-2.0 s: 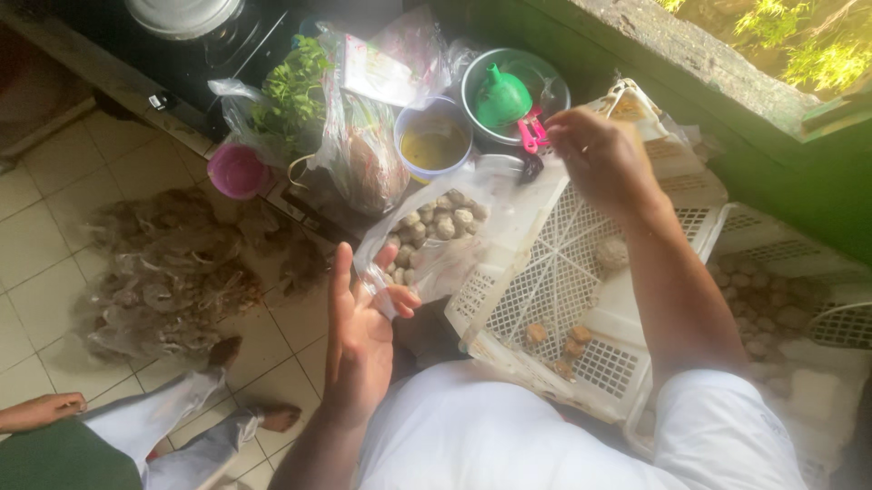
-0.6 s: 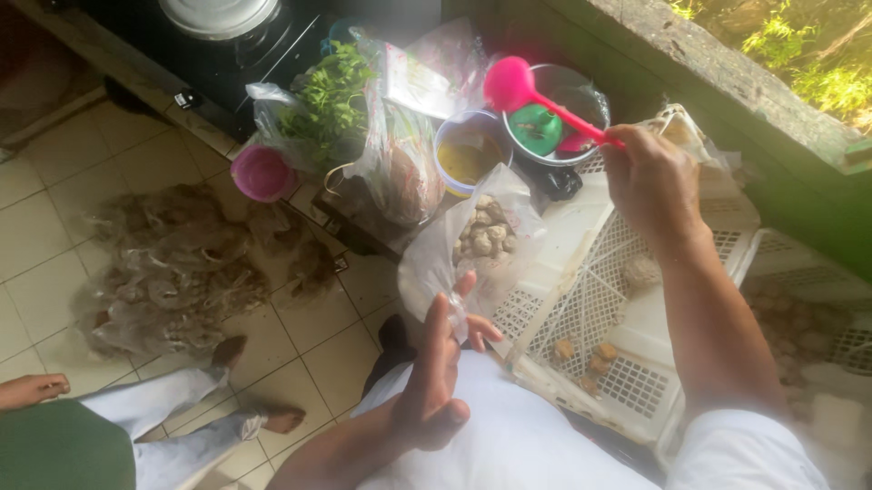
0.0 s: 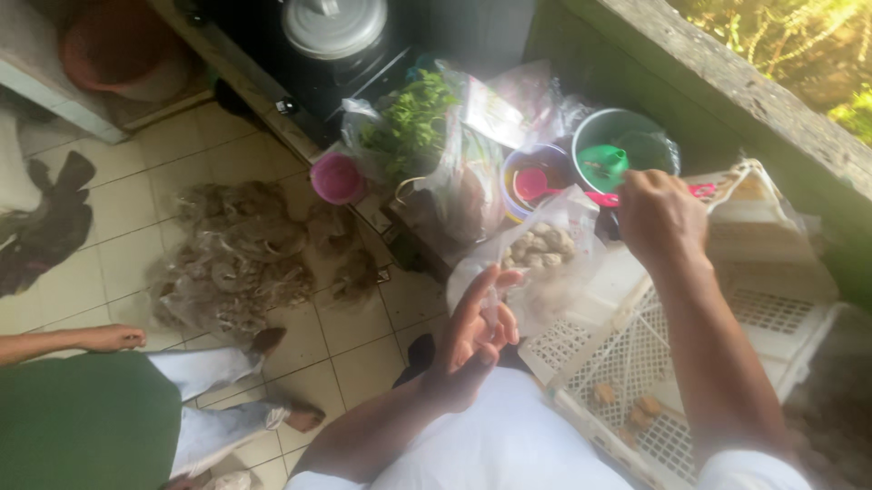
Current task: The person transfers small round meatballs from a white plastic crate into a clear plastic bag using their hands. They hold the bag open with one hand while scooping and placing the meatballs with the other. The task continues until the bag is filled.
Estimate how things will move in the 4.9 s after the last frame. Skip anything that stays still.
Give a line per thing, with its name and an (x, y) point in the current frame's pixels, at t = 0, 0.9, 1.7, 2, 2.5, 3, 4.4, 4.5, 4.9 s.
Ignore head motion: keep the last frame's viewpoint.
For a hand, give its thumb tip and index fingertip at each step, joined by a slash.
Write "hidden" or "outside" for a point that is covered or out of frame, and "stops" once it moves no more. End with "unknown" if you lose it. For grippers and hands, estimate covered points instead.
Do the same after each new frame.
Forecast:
clear plastic bag of meatballs: (534, 259) (553, 273) (550, 263) (549, 262) (555, 265) (544, 260) (546, 250) (548, 249) (537, 247)
pink plastic ladle: (599, 196) (589, 206) (581, 175) (584, 182) (604, 179) (652, 189) (624, 189) (609, 184) (572, 177)
left hand: (488, 351)/(486, 266) (484, 332)/(477, 251) (474, 328)/(482, 249) (478, 329)/(486, 252) (478, 331)/(483, 251) (475, 331)/(462, 239) (459, 348)/(477, 256) (466, 349)/(486, 261) (524, 387)/(535, 284)
right hand: (619, 191)/(625, 189) (607, 216)/(621, 216) (597, 176)/(595, 169) (595, 181)/(593, 177) (657, 169)/(641, 175) (798, 196)/(763, 199) (713, 223)/(700, 217) (653, 199)/(648, 196) (566, 177)/(572, 172)

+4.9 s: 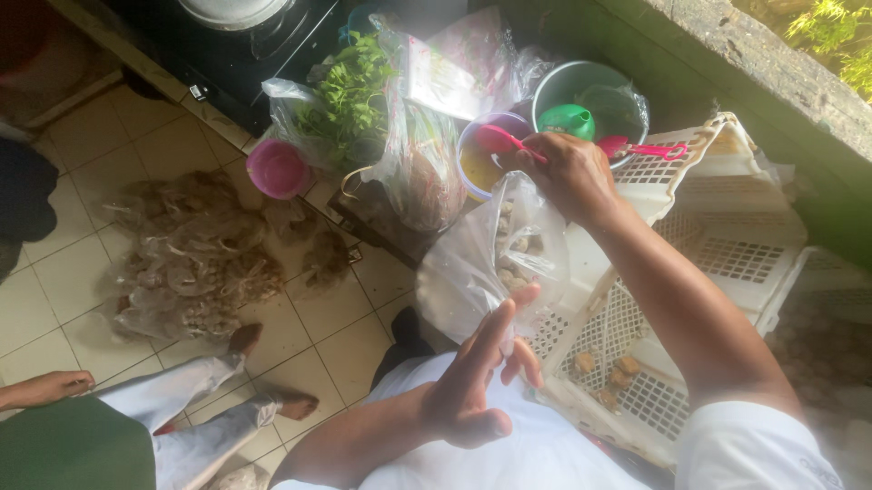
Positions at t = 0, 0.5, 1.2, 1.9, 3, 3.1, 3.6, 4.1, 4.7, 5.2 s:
clear plastic bag of meatballs: (497, 261) (492, 270) (507, 279) (493, 261) (499, 307) (496, 314) outside outside outside outside
pink plastic ladle: (531, 152) (539, 145) (592, 131) (583, 289) (521, 196) stops
left hand: (497, 427)/(499, 305) (515, 437)/(516, 318) (450, 408)/(439, 283) (397, 393)/(400, 265) (470, 390)/(494, 344) (452, 389)/(474, 347) outside/(276, 426) outside/(254, 471) outside/(274, 488) outside
right hand: (525, 156)/(530, 147) (565, 131)/(559, 135) (667, 131)/(649, 132) (657, 299)/(634, 299) (561, 243)/(556, 204) (587, 231)/(591, 212) (477, 462)/(446, 452) (324, 484)/(324, 483) (342, 449)/(330, 467) outside

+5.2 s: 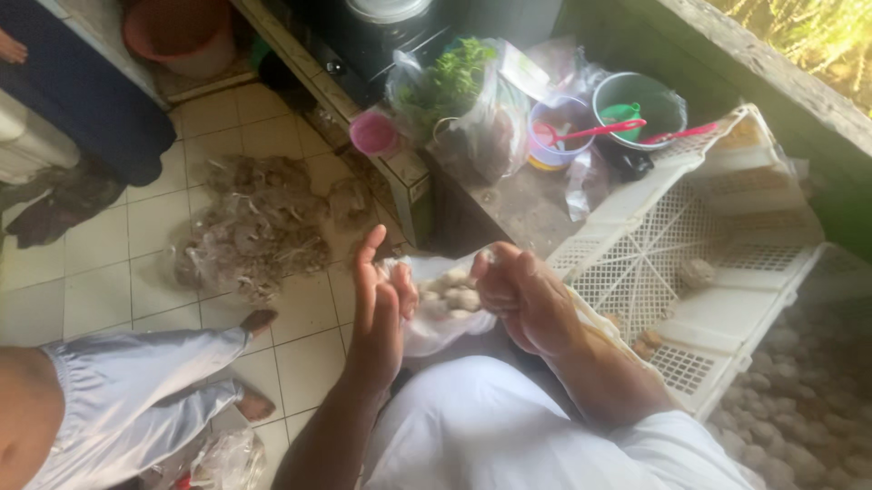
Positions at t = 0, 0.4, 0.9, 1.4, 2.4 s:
clear plastic bag of meatballs: (443, 302) (474, 308) (494, 304) (459, 312) (407, 324)
left hand: (396, 293)/(394, 240) (414, 324)/(420, 244) (453, 316)/(464, 251) (459, 291)/(467, 274) (427, 284)/(432, 277)
right hand: (498, 278)/(475, 295) (530, 256)/(496, 277) (525, 283)/(514, 293) (529, 298)/(506, 300) (510, 323)/(483, 327)

